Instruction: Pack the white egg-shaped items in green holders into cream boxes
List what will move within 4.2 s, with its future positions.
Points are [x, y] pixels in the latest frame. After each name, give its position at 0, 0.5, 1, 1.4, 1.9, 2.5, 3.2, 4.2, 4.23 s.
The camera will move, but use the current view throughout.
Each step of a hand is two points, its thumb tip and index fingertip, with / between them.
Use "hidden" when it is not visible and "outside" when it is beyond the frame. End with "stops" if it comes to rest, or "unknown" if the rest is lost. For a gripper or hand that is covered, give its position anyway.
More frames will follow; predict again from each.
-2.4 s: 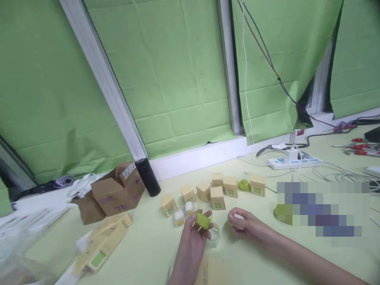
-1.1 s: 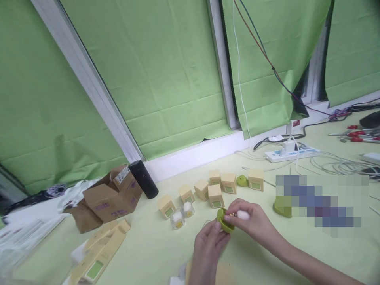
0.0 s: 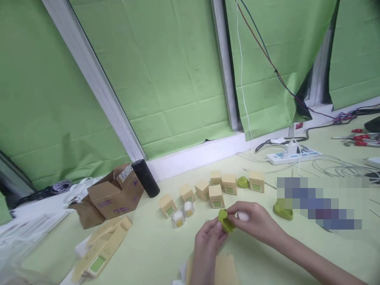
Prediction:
green plastic holder: [226, 221] [225, 222] [227, 229] [233, 243] [218, 218] [224, 243] [223, 248] hidden hidden
white egg-shaped item: [243, 216] [241, 225] [244, 220] [248, 237] [243, 210] [229, 234] [227, 236] [229, 246] [229, 246]
left hand: [222, 222]/[224, 219] [219, 222]/[224, 219] [229, 232]/[223, 236] [227, 240]/[220, 241] [215, 225]/[211, 209] [221, 231]/[227, 222] [218, 232]/[230, 232] [222, 246]/[225, 244] [220, 244]/[224, 243]
right hand: [230, 217]/[224, 219] [228, 223]/[225, 232] [230, 224]/[227, 224] [232, 256]/[222, 232] [237, 214]/[231, 199] [229, 239]/[215, 227] [229, 243]/[217, 229] [225, 255]/[206, 241] [225, 256]/[206, 242]

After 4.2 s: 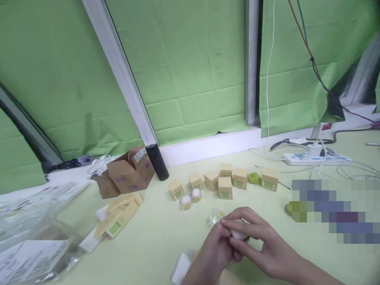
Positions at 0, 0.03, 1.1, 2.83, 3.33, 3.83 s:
green plastic holder: hidden hidden [233, 214] [232, 238] [244, 201] hidden
clear plastic cup: [216, 218] [216, 218] [223, 228] hidden [240, 206] hidden
cream box with green label: [229, 278] [229, 278] [229, 278] hidden [236, 233] [236, 244]
left hand: [231, 231]/[233, 230] [230, 229]/[233, 229] [228, 250]/[227, 212] unknown
right hand: [235, 239]/[217, 224] [234, 240]/[217, 224] [232, 226]/[226, 204] [232, 250]/[219, 225] [244, 196]/[238, 191] [238, 209]/[235, 213]

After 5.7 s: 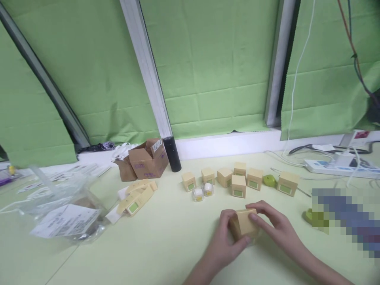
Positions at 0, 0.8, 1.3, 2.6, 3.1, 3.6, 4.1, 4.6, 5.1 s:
cream box with green label: [244, 224] [248, 230] [247, 229] [180, 190] stops
green plastic holder: [316, 218] [316, 218] [316, 218] [316, 218] [316, 218] [316, 218] [316, 218] [296, 209] [241, 214]
white egg-shaped item: [198, 192] [198, 192] [198, 192] hidden hidden [250, 221] [286, 191] [323, 192] [261, 213]
clear plastic cup: [198, 196] [198, 196] [198, 196] hidden [229, 213] [230, 201] [223, 207] [216, 213] [216, 213]
left hand: [249, 243]/[240, 221] [247, 244]/[237, 213] [249, 245]/[239, 214] [203, 206]/[207, 197] [221, 223]/[235, 204] [228, 207]/[234, 193] [242, 218]/[239, 204] [311, 228]/[295, 203] [235, 213]/[234, 204]
right hand: [251, 216]/[247, 212] [246, 211]/[244, 215] [246, 210]/[245, 212] [237, 227]/[224, 225] [244, 206]/[235, 208] [248, 205]/[248, 206] [277, 178]/[276, 181] [306, 178]/[306, 177] [248, 208]/[247, 208]

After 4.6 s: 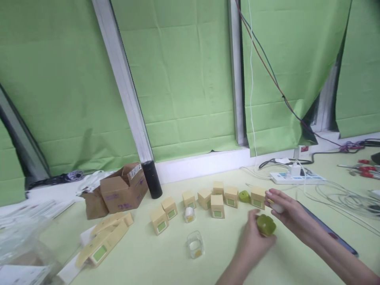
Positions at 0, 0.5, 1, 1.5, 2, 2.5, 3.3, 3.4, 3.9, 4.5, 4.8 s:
green plastic holder: [266, 225] [219, 239] outside outside outside [212, 249] [220, 248] [220, 249] [221, 246] [225, 253] [225, 258]
white egg-shaped item: [277, 206] [236, 235] [233, 242] [235, 242] [243, 235] [242, 246] hidden hidden hidden [242, 250] [239, 260]
left hand: [279, 242]/[265, 218] [213, 239]/[214, 230] outside/[223, 240] [220, 246]/[224, 243] outside/[231, 275] [216, 256]/[212, 234] [221, 254]/[219, 239] [221, 255]/[219, 239] [224, 258]/[224, 242] [222, 255]/[223, 255] [226, 262]/[218, 260]
right hand: [265, 194]/[266, 193] [224, 232]/[224, 232] [222, 237]/[223, 239] [223, 240]/[223, 243] [229, 235]/[227, 235] [224, 243]/[225, 245] [228, 254]/[221, 253] [228, 255]/[221, 256] [229, 254]/[225, 255] [230, 252]/[229, 257] [230, 277]/[220, 244]

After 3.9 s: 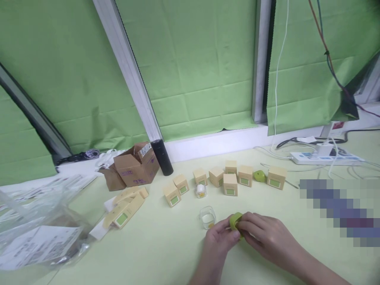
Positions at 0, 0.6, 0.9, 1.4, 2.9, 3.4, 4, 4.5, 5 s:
green plastic holder: [236, 222] [240, 229] [240, 233] [245, 226] hidden hidden hidden [259, 213] [238, 234]
white egg-shaped item: hidden [260, 228] [258, 238] [260, 232] [238, 235] [240, 238] [240, 239] [250, 209] hidden
clear plastic cup: [207, 218] [207, 218] [207, 218] [207, 218] [207, 218] [207, 218] [207, 218] [208, 219] [230, 238]
left hand: [240, 233]/[238, 217] [236, 230]/[236, 228] [241, 237]/[231, 233] [230, 223]/[231, 219] [232, 224]/[241, 223] [234, 229]/[243, 233] [235, 234]/[244, 238] [219, 229]/[212, 202] [245, 258]/[228, 216]
right hand: [243, 229]/[238, 229] [244, 227]/[243, 232] [246, 250]/[234, 220] [245, 241]/[238, 219] [240, 245]/[224, 222] [236, 246]/[223, 229] [234, 247]/[221, 231] [244, 218]/[238, 202] [237, 245]/[225, 226]

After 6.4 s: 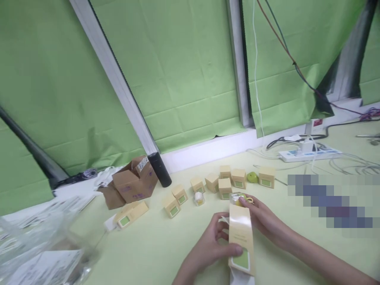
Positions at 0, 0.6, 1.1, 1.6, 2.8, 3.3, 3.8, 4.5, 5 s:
cream box with green label: [241, 241] [240, 240] [213, 223] [218, 230] [224, 229] [227, 231] [216, 224] [187, 210] [187, 210]
flat cream box with green label: [129, 216] [129, 216] [129, 216] [129, 216] [129, 216] [129, 216] [129, 216] [129, 217] [172, 234]
left hand: [241, 252]/[230, 216] [239, 240]/[226, 213] [212, 215]/[218, 213] [218, 220]/[223, 219] unknown
right hand: [241, 197]/[236, 198] [235, 216]/[229, 216] [244, 272]/[224, 227] [233, 244]/[233, 248] [234, 218]/[232, 220] [229, 213]/[228, 219] [235, 209]/[232, 207] [233, 223]/[228, 228] [195, 206]/[192, 198]

